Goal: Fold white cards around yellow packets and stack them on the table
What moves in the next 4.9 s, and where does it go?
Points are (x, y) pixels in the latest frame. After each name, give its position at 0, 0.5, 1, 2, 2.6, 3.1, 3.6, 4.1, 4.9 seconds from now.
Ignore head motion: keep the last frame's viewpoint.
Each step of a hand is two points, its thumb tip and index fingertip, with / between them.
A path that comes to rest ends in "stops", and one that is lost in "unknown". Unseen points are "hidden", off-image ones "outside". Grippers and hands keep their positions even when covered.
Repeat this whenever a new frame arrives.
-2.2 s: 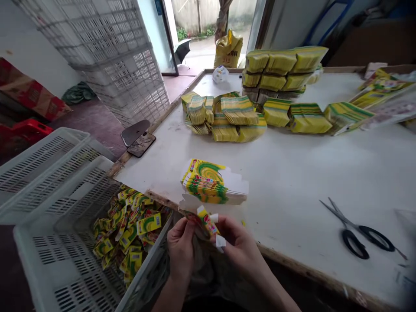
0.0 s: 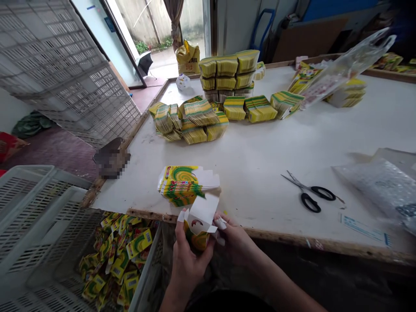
yellow and green card box: (199, 229) (209, 236) (205, 232) hidden hidden hidden hidden hidden hidden
yellow and green card box: (185, 176) (185, 176) (185, 176) (182, 175) (158, 233) (174, 230) (179, 232) (180, 233) (187, 252)
left hand: (207, 237)/(183, 211) (210, 246)/(205, 227) (202, 241)/(192, 220) (142, 237)/(119, 233) (144, 254)/(158, 215) (161, 244)/(171, 221) (175, 233)/(170, 217) (177, 236)/(172, 221) (171, 268)/(177, 217)
right hand: (214, 215)/(212, 226) (203, 233)/(202, 228) (212, 227)/(199, 210) (200, 185)/(194, 172) (189, 233)/(182, 220) (182, 255)/(187, 234) (195, 239)/(187, 243) (189, 253)/(197, 236) (205, 253)/(202, 256)

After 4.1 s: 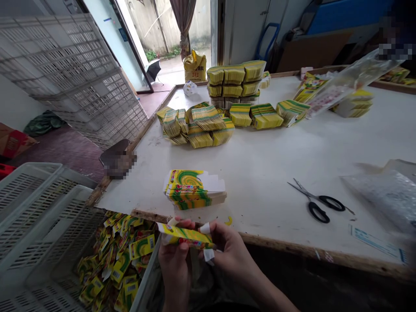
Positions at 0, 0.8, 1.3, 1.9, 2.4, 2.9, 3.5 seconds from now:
yellow and green card box: (186, 236) (193, 257) (203, 237) (207, 240) (210, 242) (212, 231) (212, 230)
left hand: (184, 239)/(178, 224) (178, 271)/(183, 219) (216, 252)/(199, 223) (213, 248)/(191, 218) (212, 248)/(198, 225) (203, 232)/(207, 220) (200, 235)/(203, 221)
right hand: (195, 257)/(203, 240) (212, 258)/(209, 261) (225, 233)/(212, 235) (224, 237)/(226, 233) (223, 221)/(224, 230) (218, 228)/(217, 226) (221, 230)/(222, 230)

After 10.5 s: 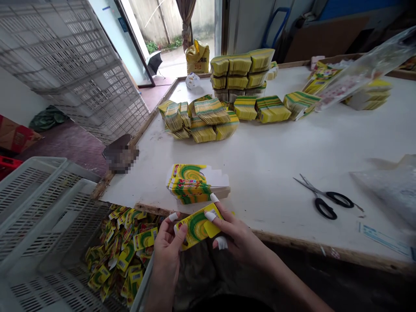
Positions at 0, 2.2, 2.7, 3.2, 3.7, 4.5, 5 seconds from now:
yellow and green card box: (193, 174) (176, 239) (188, 234) (194, 264) (204, 243) (208, 243) (214, 245)
left hand: (185, 222)/(179, 214) (157, 246)/(187, 223) (182, 240)/(183, 231) (167, 274)/(190, 218) (219, 249)/(194, 222) (217, 252)/(194, 230) (215, 249)/(206, 236)
right hand: (213, 239)/(205, 213) (185, 265)/(186, 238) (191, 251)/(193, 245) (210, 247)/(204, 252) (225, 252)/(211, 250) (225, 235)/(215, 239) (210, 238)/(213, 229)

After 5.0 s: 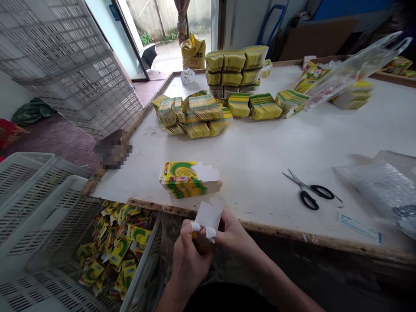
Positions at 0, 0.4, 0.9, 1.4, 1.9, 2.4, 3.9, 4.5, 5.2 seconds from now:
yellow and green card box: (205, 235) (200, 229) (195, 230) hidden hidden hidden hidden hidden hidden
yellow and green card box: (185, 172) (185, 172) (185, 172) (183, 171) (171, 182) (166, 228) (196, 234) (199, 228) (198, 226)
left hand: (206, 239)/(197, 226) (199, 238)/(189, 216) (198, 237)/(192, 214) unknown
right hand: (200, 228)/(204, 220) (213, 230)/(197, 210) (211, 234)/(197, 231) (200, 184)/(193, 170) (195, 195)/(183, 175) (179, 247)/(178, 229) unknown

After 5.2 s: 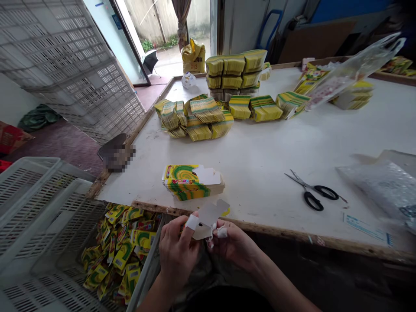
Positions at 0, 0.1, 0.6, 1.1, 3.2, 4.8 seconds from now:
yellow and green card box: (188, 174) (188, 174) (188, 174) (188, 174) (162, 229) (198, 236)
left hand: (193, 228)/(195, 215) (194, 228)/(188, 211) (202, 233)/(198, 220) (206, 237)/(194, 210) (140, 238)/(177, 211) (209, 240)/(182, 213)
right hand: (215, 237)/(214, 232) (215, 237)/(212, 230) (207, 235)/(209, 232) (208, 237)/(193, 215) (176, 254)/(176, 229) unknown

